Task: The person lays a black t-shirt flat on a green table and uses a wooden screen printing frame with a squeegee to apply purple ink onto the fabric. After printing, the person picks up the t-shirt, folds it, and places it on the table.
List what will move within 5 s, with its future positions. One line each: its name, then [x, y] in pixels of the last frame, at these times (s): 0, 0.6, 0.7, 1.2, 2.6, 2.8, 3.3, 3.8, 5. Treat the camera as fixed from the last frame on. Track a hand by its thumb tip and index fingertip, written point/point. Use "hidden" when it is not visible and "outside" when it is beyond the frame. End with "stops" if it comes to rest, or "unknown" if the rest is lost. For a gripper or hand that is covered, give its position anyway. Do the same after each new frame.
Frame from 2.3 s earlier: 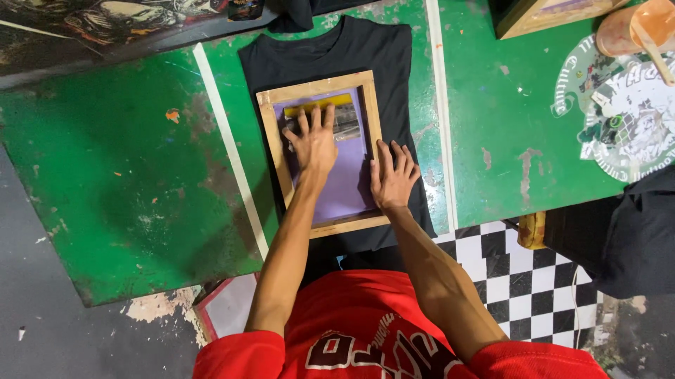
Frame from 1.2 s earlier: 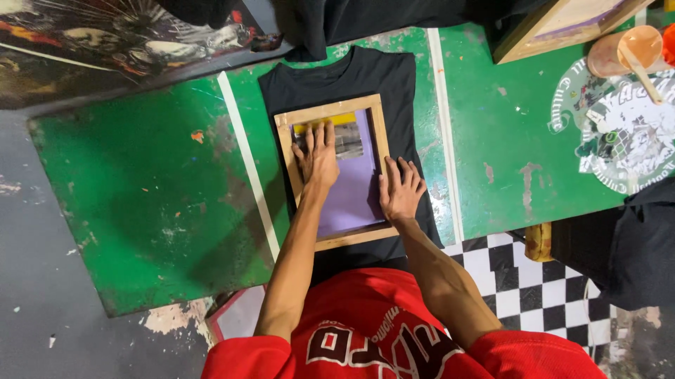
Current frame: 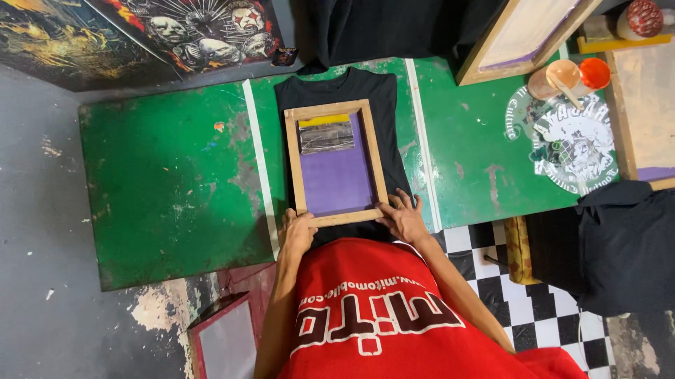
small wooden screen frame with purple mesh: [336, 163] [339, 159] [339, 159] [335, 163] [444, 175] [482, 168] [502, 158] stops
small squeegee with yellow blade: [326, 134] [326, 134] [326, 134] [326, 134] [437, 144] [479, 136] [494, 127] [492, 135] [492, 135]
black t-shirt: [342, 153] [342, 153] [342, 153] [342, 153] [342, 153] [342, 153] [342, 153] [342, 153] [377, 177]
left hand: [317, 229]/[312, 217] [315, 221]/[310, 208] [316, 222]/[311, 208] [315, 230]/[313, 218] [397, 185]/[384, 179] [435, 176]/[422, 170] [455, 163]/[442, 157] [446, 178]/[427, 174] [311, 182]/[310, 180]
right hand: [378, 221]/[378, 208] [382, 212]/[381, 197] [381, 212]/[380, 198] [376, 225]/[373, 211] [470, 190]/[477, 184] [503, 185]/[514, 179] [515, 174]/[524, 169] [495, 175]/[502, 168] [446, 200]/[446, 193]

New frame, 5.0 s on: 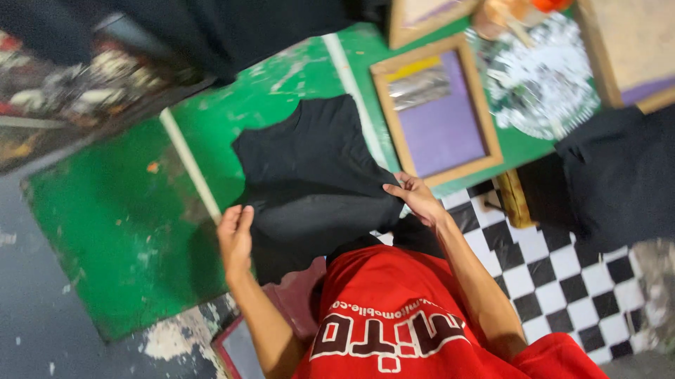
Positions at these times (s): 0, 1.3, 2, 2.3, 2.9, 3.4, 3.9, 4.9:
black t-shirt: [311, 184] [646, 233] hidden hidden hidden hidden hidden hidden
pile of black t-shirts: [622, 174] [622, 174] [586, 220] [595, 214] [637, 230] [540, 250] [340, 328] [67, 309]
left hand: [248, 210]/[248, 207] [669, 152]/[667, 142] [538, 211]/[532, 214] [539, 203]/[538, 207] [576, 218]/[553, 215] [476, 226]/[467, 222] [331, 285]/[337, 273] [138, 310]/[147, 295]
right hand: [387, 188]/[389, 178] outside [589, 189]/[600, 189] [614, 195]/[603, 198] outside/[666, 276] [612, 359]/[594, 360] [432, 355]/[422, 343] [88, 231]/[96, 233]

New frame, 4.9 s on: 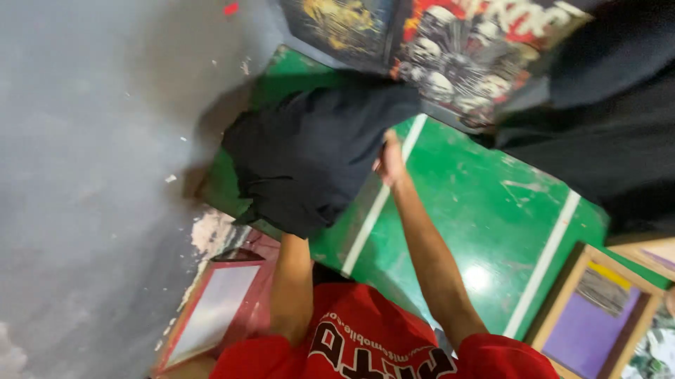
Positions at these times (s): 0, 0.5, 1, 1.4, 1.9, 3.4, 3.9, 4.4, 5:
pile of black t-shirts: [311, 156] [291, 131] stops
black t-shirt: hidden hidden [317, 170] [357, 194] [412, 248] [504, 275] [504, 281] [493, 268] [502, 275]
left hand: [291, 189]/[303, 186] [343, 210]/[351, 211] [354, 205]/[348, 203] [355, 209]/[352, 205] [374, 230]/[374, 226] [446, 257]/[445, 250] [514, 253]/[520, 249] [498, 244]/[494, 241] [501, 269]/[492, 256]
right hand: [378, 129]/[367, 130] [314, 187]/[323, 160] [324, 161]/[327, 152] [355, 284]/[361, 286] [481, 255]/[489, 243] [521, 263]/[535, 256] [502, 276]/[507, 268] [499, 276]/[498, 276] [503, 287]/[502, 292]

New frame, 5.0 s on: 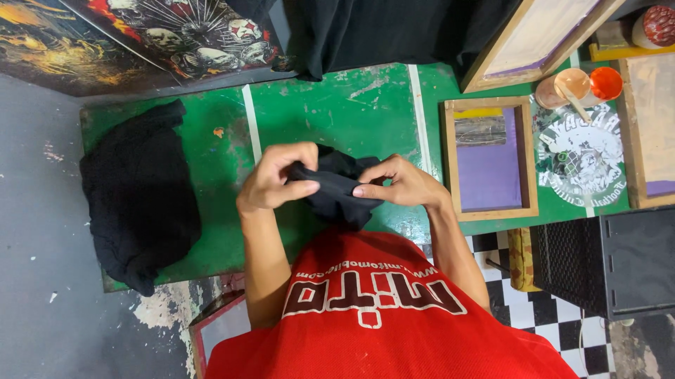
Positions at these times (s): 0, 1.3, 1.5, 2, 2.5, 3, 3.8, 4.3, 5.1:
black t-shirt: [340, 186] [338, 181] [346, 185] [344, 188] [342, 188] [353, 172] [355, 172] [347, 173] [349, 155]
left hand: [325, 185]/[317, 180] [340, 186]/[339, 163] [348, 185]/[341, 184] [351, 191]/[347, 183] [329, 161]/[321, 155] [355, 153]/[345, 138] [353, 184]/[338, 196] [308, 163]/[347, 155] [349, 176]/[340, 158]
right hand: [354, 193]/[356, 197] [362, 188]/[369, 194] [359, 190]/[361, 195] [359, 190]/[362, 195] [360, 200]/[365, 201] [367, 150]/[361, 116] [383, 121]/[398, 115] [389, 146]/[358, 197] [345, 182]/[354, 174]

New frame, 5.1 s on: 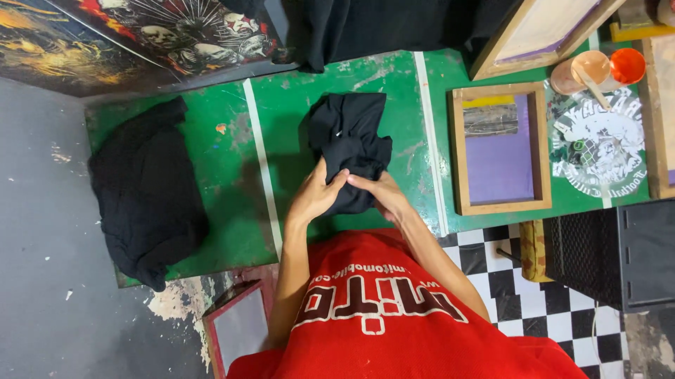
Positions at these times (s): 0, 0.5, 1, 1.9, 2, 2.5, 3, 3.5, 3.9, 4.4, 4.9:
left hand: [347, 172]/[338, 153] [322, 174]/[311, 147] [306, 194]/[312, 160] [330, 177]/[331, 188] [334, 175]/[333, 193] [303, 185]/[308, 182] [349, 183]/[355, 159] [342, 175]/[346, 177] [349, 179]/[348, 182] [344, 188]/[342, 175] [359, 200]/[360, 187]
right hand: [344, 178]/[354, 169] [372, 165]/[381, 163] [389, 191]/[385, 169] [345, 171]/[354, 164] [336, 174]/[348, 159] [377, 164]/[382, 156] [359, 185]/[350, 184] [364, 176]/[371, 167] [348, 190]/[345, 176] [372, 153]/[366, 152] [367, 179]/[395, 166]

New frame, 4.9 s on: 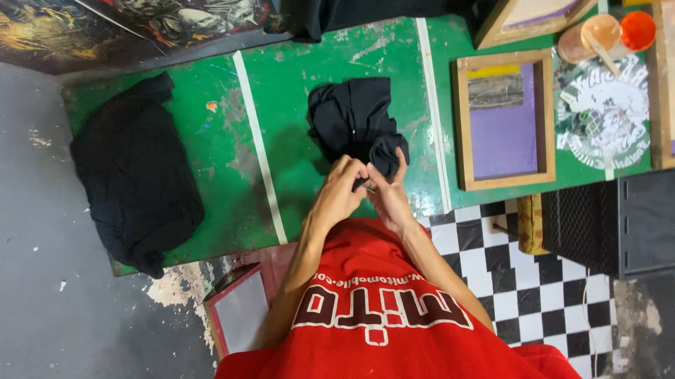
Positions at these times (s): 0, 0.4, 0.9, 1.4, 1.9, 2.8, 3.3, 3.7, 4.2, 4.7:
black t-shirt: [356, 130] [365, 128] [367, 127] [364, 133] [363, 144] [391, 157] [399, 173] [392, 171] stops
left hand: [362, 190]/[363, 178] [379, 197]/[377, 190] [371, 201]/[371, 201] [342, 207]/[340, 204] [376, 194]/[384, 192] [404, 190]/[402, 195] [378, 187]/[383, 188] [394, 192]/[397, 192] [395, 196]/[395, 200] [392, 200]/[393, 204]
right hand: [370, 168]/[398, 153] [392, 185]/[423, 169] [394, 185]/[396, 177] [403, 175]/[406, 169] [390, 197]/[379, 187] [414, 192]/[417, 198] [422, 191]/[421, 197] [403, 195]/[401, 198] stops

